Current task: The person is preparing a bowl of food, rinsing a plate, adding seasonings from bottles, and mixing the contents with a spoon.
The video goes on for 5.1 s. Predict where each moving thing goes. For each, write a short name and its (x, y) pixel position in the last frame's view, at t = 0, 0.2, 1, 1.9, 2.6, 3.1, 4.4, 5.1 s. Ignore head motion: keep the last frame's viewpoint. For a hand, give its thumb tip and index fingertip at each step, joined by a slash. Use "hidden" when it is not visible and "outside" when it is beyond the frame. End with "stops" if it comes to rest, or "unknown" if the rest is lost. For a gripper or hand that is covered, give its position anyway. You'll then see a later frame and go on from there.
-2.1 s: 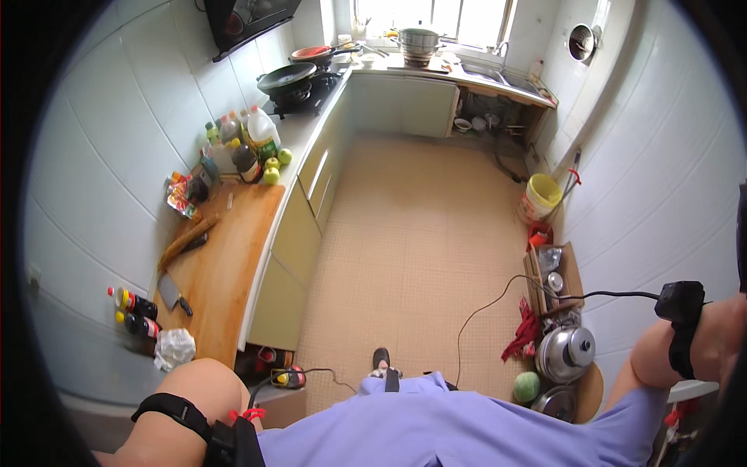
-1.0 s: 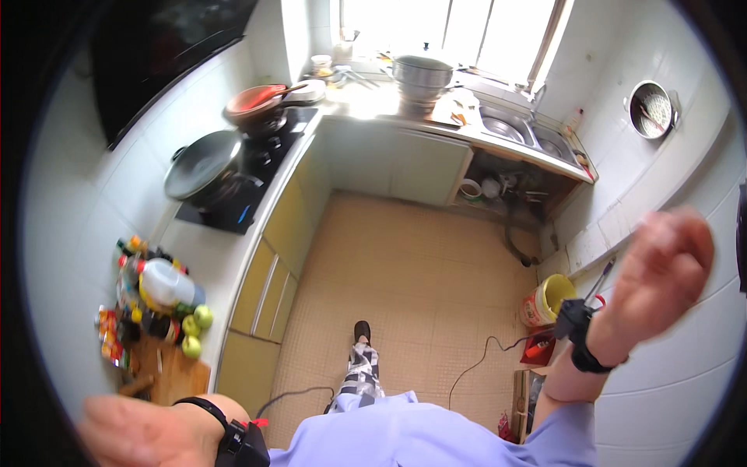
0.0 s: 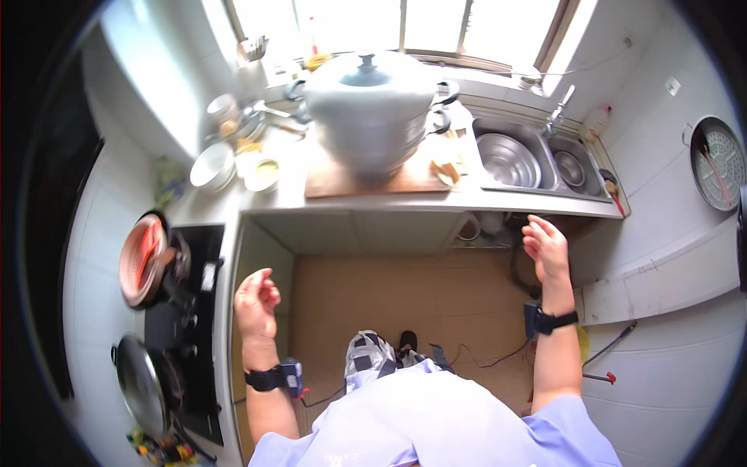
white bowl of vegetable egg custard: (263, 175) (263, 175) (248, 189) (372, 204) (432, 199) (444, 190) (450, 185) (457, 180)
metal spoon: hidden hidden (452, 117) (557, 149) (549, 153) (543, 156) (548, 144) (545, 136)
left hand: (257, 274)/(265, 272) (256, 233)/(265, 231) (255, 214)/(263, 212) (363, 236)/(364, 234) (429, 235)/(411, 230) (441, 225)/(425, 220) (447, 217)/(430, 213) (455, 214)/(435, 211)
right hand: (533, 224)/(530, 218) (520, 173)/(517, 171) (456, 117)/(455, 123) (570, 159)/(569, 160) (554, 143)/(554, 143) (554, 162)/(549, 161) (554, 144)/(550, 143) (554, 139)/(554, 141)

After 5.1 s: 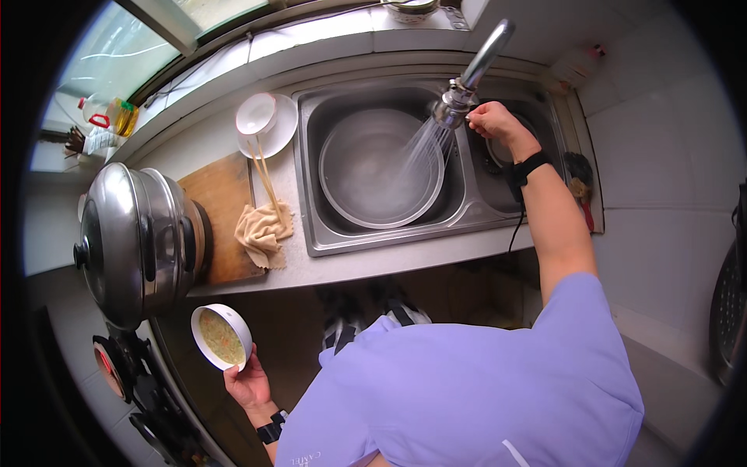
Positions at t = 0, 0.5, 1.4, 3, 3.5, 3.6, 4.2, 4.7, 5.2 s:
white bowl of vegetable egg custard: (222, 336) (227, 346) (244, 322) (307, 466) outside outside outside outside outside
metal spoon: (441, 122) (443, 103) (299, 147) (266, 465) outside outside outside outside outside
left hand: (236, 366)/(230, 343) (241, 376)/(232, 353) (262, 348)/(250, 332) outside outside outside outside outside outside
right hand: (468, 119)/(467, 121) (472, 117)/(471, 124) (335, 151)/(329, 150) outside/(247, 462) outside outside outside outside outside

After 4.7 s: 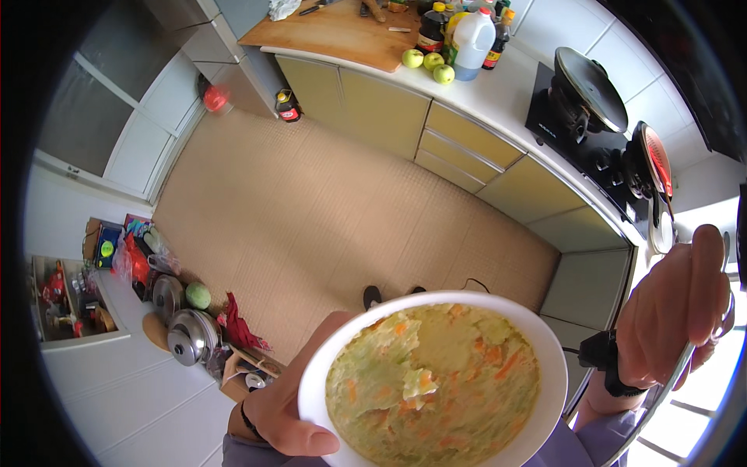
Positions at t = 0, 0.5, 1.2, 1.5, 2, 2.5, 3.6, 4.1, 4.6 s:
white bowl of vegetable egg custard: (433, 383) (401, 383) (363, 351) (351, 327) (278, 295) (221, 258) (279, 43) (236, 5) outside
metal spoon: (656, 409) (625, 428) (486, 298) (419, 299) (378, 257) (295, 196) outside outside outside
left hand: (302, 461)/(367, 304) (319, 444)/(352, 316) (291, 433)/(315, 305) (296, 386)/(316, 290) (224, 348)/(253, 266) (170, 304)/(212, 230) (208, 46)/(255, 54) (200, 5)/(247, 12) outside
right hand: (701, 329)/(696, 314) (709, 319)/(689, 341) (673, 334)/(620, 327) (529, 303)/(512, 284) (473, 159)/(452, 193) (330, 78)/(327, 117) outside outside unknown

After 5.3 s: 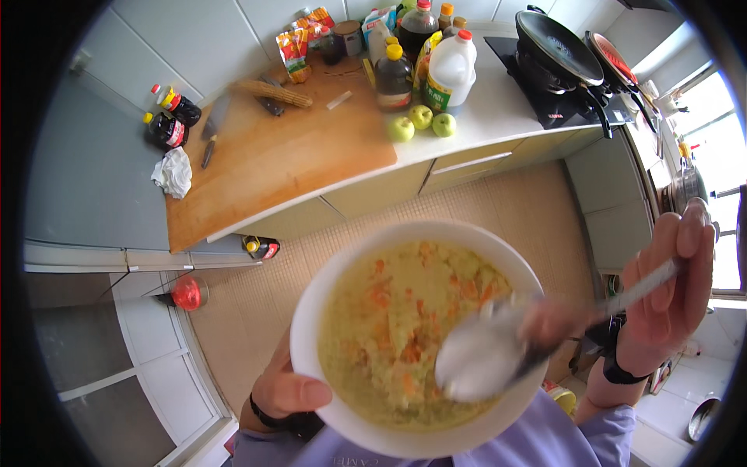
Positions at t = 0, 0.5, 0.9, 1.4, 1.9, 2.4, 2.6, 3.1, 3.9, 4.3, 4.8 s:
white bowl of vegetable egg custard: (398, 303) (430, 260) (418, 247) (414, 249) (421, 248) (429, 260) (424, 264) (427, 279) (453, 350) (444, 377) (375, 336)
metal spoon: (566, 323) (571, 239) (534, 276) (522, 270) (506, 283) (497, 275) (509, 263) (559, 242) (617, 352) (657, 395) (577, 362)
right hand: (706, 224)/(683, 249) (690, 276)/(651, 260) (641, 291)/(604, 284) (617, 245)/(586, 253) (592, 277)/(568, 275) (578, 241)/(552, 257) (602, 229)/(581, 247) (658, 221)/(644, 232) (714, 215)/(702, 235) (739, 264)/(726, 293) (712, 184)/(679, 219)

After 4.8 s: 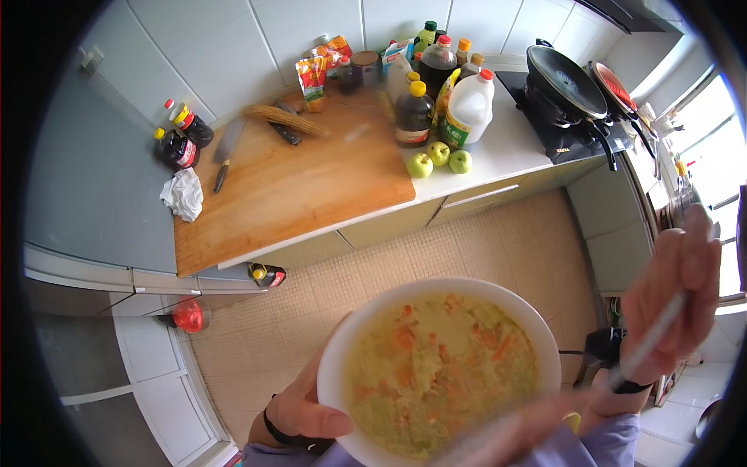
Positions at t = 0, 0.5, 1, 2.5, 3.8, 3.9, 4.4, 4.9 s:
white bowl of vegetable egg custard: (439, 376) (385, 209) (371, 157) stops
metal spoon: (607, 379) (446, 231) (391, 158) (384, 159) stops
soy sauce bottle with gold cap: (473, 67) (473, 67) (473, 67) (514, 58) (477, 72) stops
vinegar bottle with orange cap and label: (461, 55) (461, 55) (461, 55) (461, 55) (466, 56) (469, 56) (534, 18) (522, 23)
left hand: (344, 430)/(385, 320) (330, 264)/(355, 216) (347, 201)/(348, 187) (361, 198)/(358, 191) (354, 232)/(359, 231) (354, 234)/(358, 232) (346, 208)/(355, 207) (427, 95)/(463, 108)
right hand: (713, 240)/(687, 268) (502, 248)/(492, 241) (516, 134)/(510, 129) (511, 76)/(517, 64) (468, 54)/(468, 46) (472, 54)/(473, 45) (549, 6)/outside outside

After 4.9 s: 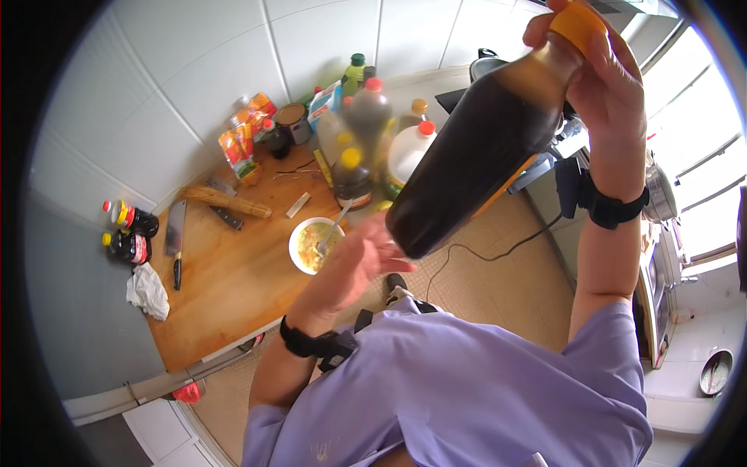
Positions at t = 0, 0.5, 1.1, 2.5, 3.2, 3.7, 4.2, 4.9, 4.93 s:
vinegar bottle with orange cap and label: (484, 146) (423, 204) (441, 212) (363, 304) (343, 337) (335, 330) (334, 314) (287, 310) (286, 309)
left hand: (360, 231)/(405, 211) (350, 242)/(408, 246) (372, 230)/(438, 289) (366, 335)/(357, 290) (345, 362)/(332, 322) (345, 353)/(323, 320) (351, 340)/(322, 309) (311, 323)/(273, 311) (308, 322)/(270, 312)
right hand: (604, 34)/outside outside/(508, 13) (456, 20)/(483, 63) (383, 292)/(392, 273) (378, 324)/(383, 306) (370, 313)/(377, 304) (358, 249)/(343, 246) (386, 247)/(377, 244) (391, 247)/(382, 245)

